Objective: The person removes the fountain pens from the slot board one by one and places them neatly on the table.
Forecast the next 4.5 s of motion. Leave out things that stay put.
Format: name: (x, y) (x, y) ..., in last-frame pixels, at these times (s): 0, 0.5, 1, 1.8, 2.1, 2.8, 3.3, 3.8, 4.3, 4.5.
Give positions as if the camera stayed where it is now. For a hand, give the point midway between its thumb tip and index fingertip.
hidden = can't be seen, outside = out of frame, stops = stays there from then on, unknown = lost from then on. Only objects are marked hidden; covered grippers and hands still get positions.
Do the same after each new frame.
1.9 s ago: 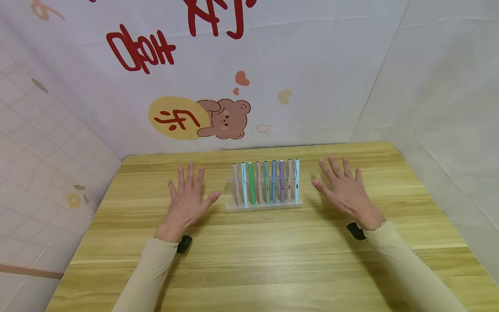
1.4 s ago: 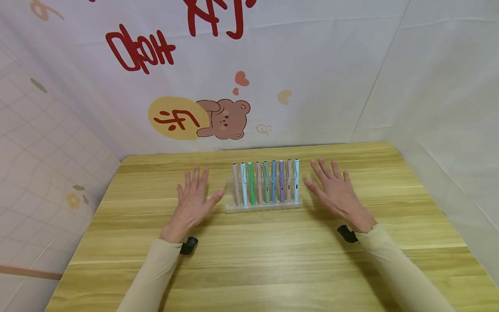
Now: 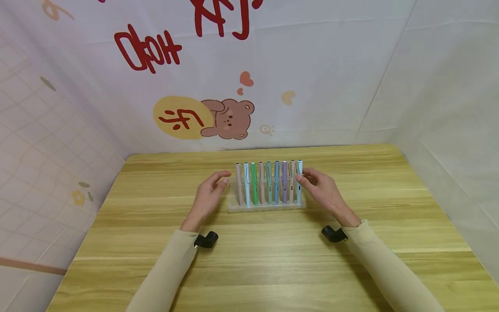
light blue fountain pen: (300, 181) (300, 182) (306, 175) (319, 179) (327, 181) (350, 184) (370, 187) (381, 191) (387, 196) (388, 199)
right hand: (299, 174) (299, 175) (305, 169) (321, 173) (331, 173) (354, 174) (374, 176) (383, 180) (387, 184) (387, 187)

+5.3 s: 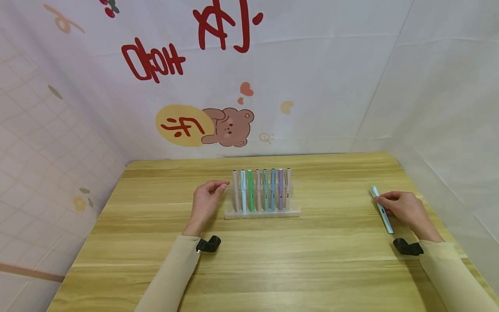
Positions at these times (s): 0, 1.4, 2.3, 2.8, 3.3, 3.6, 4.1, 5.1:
right hand: (382, 200) (383, 208) (386, 200) (374, 190) (342, 186) (323, 188) (301, 193) (288, 196)

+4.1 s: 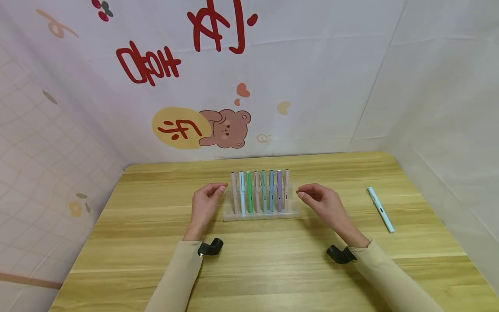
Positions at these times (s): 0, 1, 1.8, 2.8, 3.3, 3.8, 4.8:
beige fountain pen: (287, 190) (287, 189) (288, 187) (301, 181) (316, 180) (335, 178) (365, 180)
right hand: (299, 194) (287, 197) (288, 194) (301, 187) (317, 185) (335, 184) (366, 187)

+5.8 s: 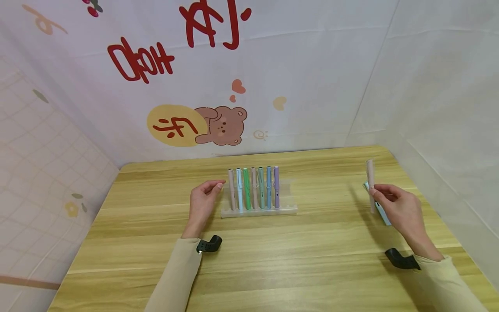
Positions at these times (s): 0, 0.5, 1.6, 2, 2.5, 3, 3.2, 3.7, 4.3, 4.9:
beige fountain pen: (371, 186) (371, 194) (367, 203) stops
right hand: (376, 190) (374, 196) (369, 203) (369, 203) (368, 206) (369, 204) (370, 200) (348, 192) (316, 194) (295, 196)

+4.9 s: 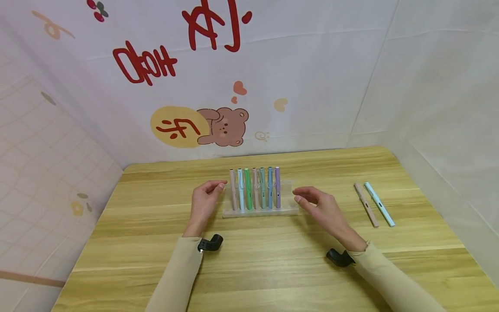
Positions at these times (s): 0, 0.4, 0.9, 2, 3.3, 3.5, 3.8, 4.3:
purple fountain pen: (278, 187) (278, 187) (278, 187) (278, 188) (284, 179) (289, 178) (298, 176) (317, 175)
right hand: (296, 196) (287, 196) (280, 193) (278, 193) (285, 182) (289, 181) (298, 180) (318, 178)

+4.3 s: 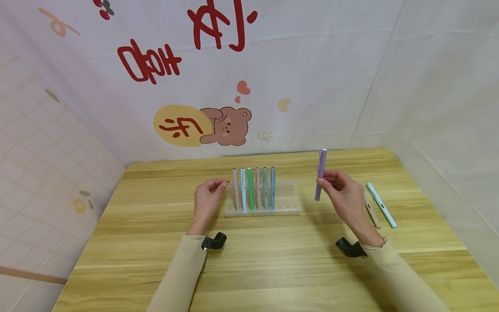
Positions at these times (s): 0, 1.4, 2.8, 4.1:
purple fountain pen: (320, 175) (357, 180) (359, 198) (357, 205)
right hand: (321, 179) (359, 183) (361, 199) (358, 205)

